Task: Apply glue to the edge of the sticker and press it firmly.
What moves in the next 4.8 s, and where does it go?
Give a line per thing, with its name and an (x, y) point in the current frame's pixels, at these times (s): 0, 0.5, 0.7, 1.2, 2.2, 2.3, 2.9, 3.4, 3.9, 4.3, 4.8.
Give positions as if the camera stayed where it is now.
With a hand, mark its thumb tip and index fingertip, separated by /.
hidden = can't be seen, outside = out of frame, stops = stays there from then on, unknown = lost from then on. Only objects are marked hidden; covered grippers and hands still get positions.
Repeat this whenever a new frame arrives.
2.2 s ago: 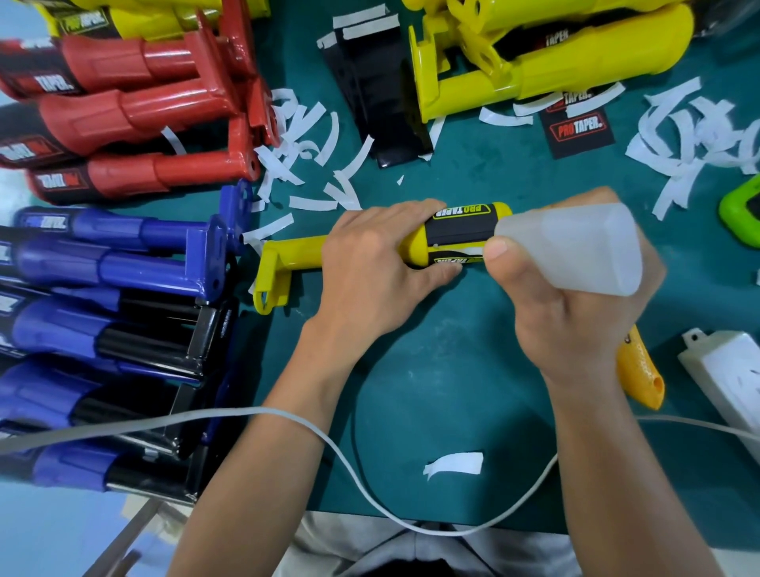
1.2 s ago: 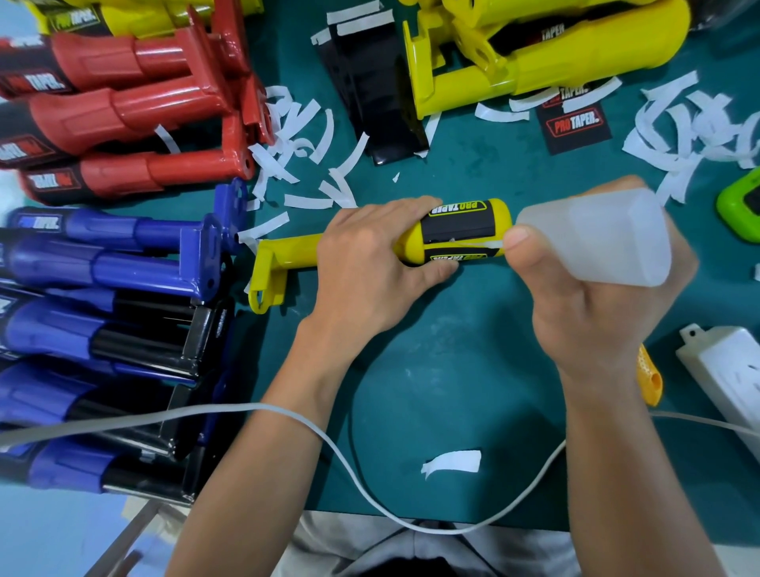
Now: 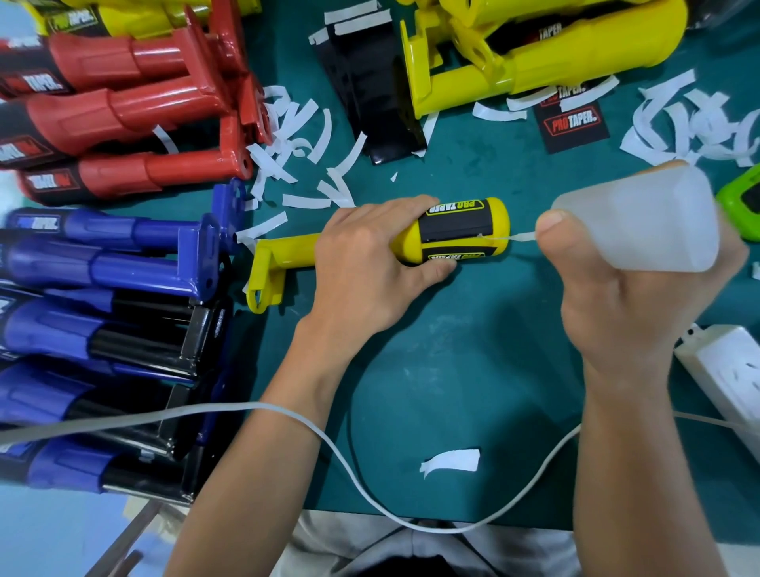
translucent glue bottle: hidden hidden (572, 213) (572, 210) (567, 209) (572, 209) (570, 211) (580, 211) (670, 175) (555, 138) (559, 145)

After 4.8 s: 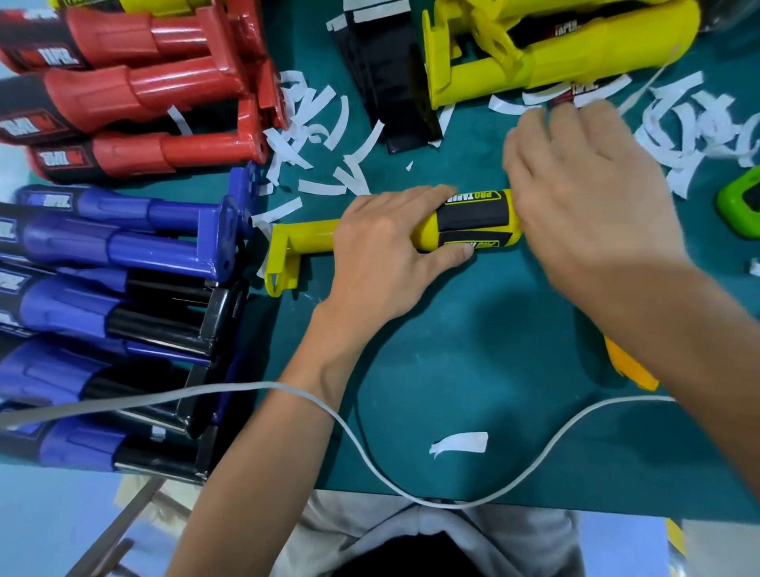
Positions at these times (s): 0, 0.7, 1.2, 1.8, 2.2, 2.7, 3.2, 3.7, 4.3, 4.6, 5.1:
left hand: (472, 244)/(449, 195) (467, 247)/(445, 197) (471, 245)/(450, 195) (472, 237)/(450, 196) (476, 232)/(447, 198) (480, 230)/(453, 196) (478, 228)/(453, 197) (476, 232)/(451, 196) (469, 256)/(449, 197) (467, 253)/(449, 198) (472, 250)/(450, 201)
right hand: (541, 186)/(531, 142) (503, 236)/(509, 239) (508, 233)/(512, 243) (516, 229)/(517, 238) (515, 227)/(519, 234) (510, 226)/(520, 235) (504, 232)/(524, 228) (484, 246)/(496, 188) (480, 250)/(491, 192) (465, 238)/(469, 227) (480, 248)/(485, 194)

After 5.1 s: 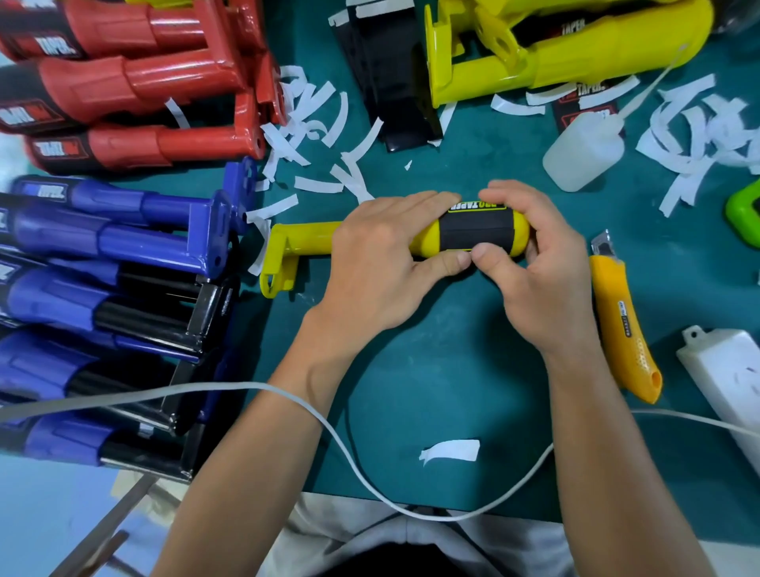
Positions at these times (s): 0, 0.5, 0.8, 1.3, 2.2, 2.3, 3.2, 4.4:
left hand: (469, 252)/(448, 201) (464, 241)/(452, 199) (463, 236)/(455, 198) (460, 237)/(455, 199) (449, 232)/(454, 201) (448, 233)/(453, 201) (454, 213)/(451, 194) (423, 207)/(431, 166)
right hand: (477, 251)/(484, 196) (475, 254)/(485, 202) (473, 253)/(485, 201) (500, 236)/(486, 196) (490, 231)/(484, 202) (497, 230)/(487, 201) (505, 224)/(488, 192) (466, 234)/(479, 206)

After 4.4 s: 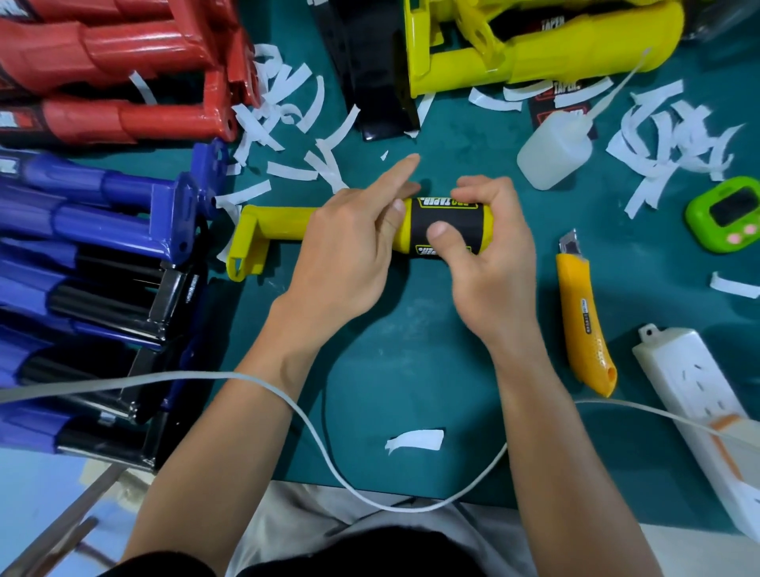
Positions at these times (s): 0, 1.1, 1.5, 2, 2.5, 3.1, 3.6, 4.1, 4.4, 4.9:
yellow handle with black ProTaper sticker: (373, 226) (378, 226) (384, 225) (378, 223) (403, 187) (412, 221) (418, 223) (415, 230) (434, 222) (398, 242)
left hand: (396, 200)/(406, 159) (403, 211)/(420, 172) (422, 208)/(428, 175) (448, 255)/(442, 188) (385, 106)/(397, 128) (383, 124)/(354, 81) (363, 128)/(357, 97) (321, 104)/(360, 107) (397, 169)/(372, 87) (394, 185)/(375, 107)
right hand: (438, 229)/(452, 201) (454, 226)/(455, 197) (479, 207)/(465, 187) (503, 206)/(498, 168) (409, 266)/(411, 189) (433, 260)/(397, 256) (439, 243)/(384, 252) (436, 244)/(384, 259) (453, 234)/(387, 258) (400, 292)/(387, 279)

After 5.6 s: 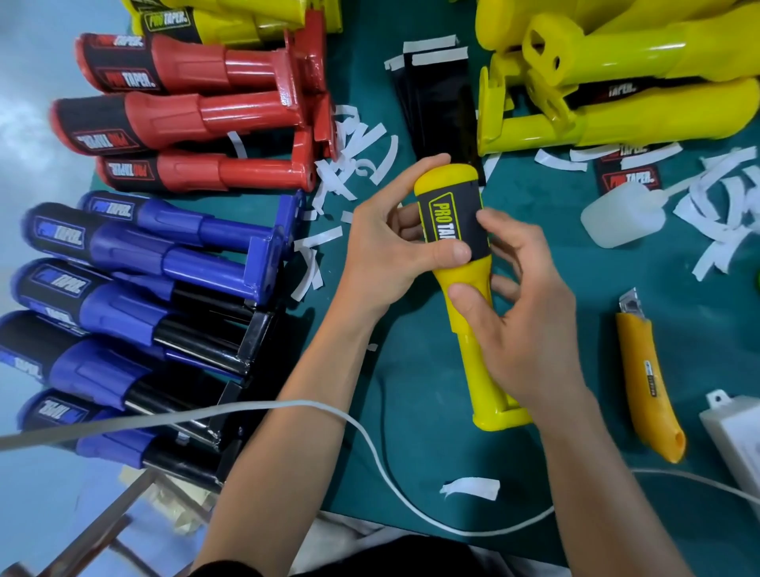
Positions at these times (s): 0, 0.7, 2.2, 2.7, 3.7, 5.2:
yellow handle with black ProTaper sticker: (468, 295) (461, 296) (468, 300) (470, 300) (481, 283) (546, 295)
left hand: (473, 242)/(445, 171) (459, 246)/(437, 174) (468, 246)/(446, 179) (471, 248)/(451, 181) (468, 231)/(424, 171) (452, 313)/(462, 259)
right hand: (456, 284)/(483, 216) (457, 288)/(490, 235) (456, 293)/(484, 226) (468, 289)/(492, 225) (466, 313)/(484, 240) (480, 316)/(489, 262)

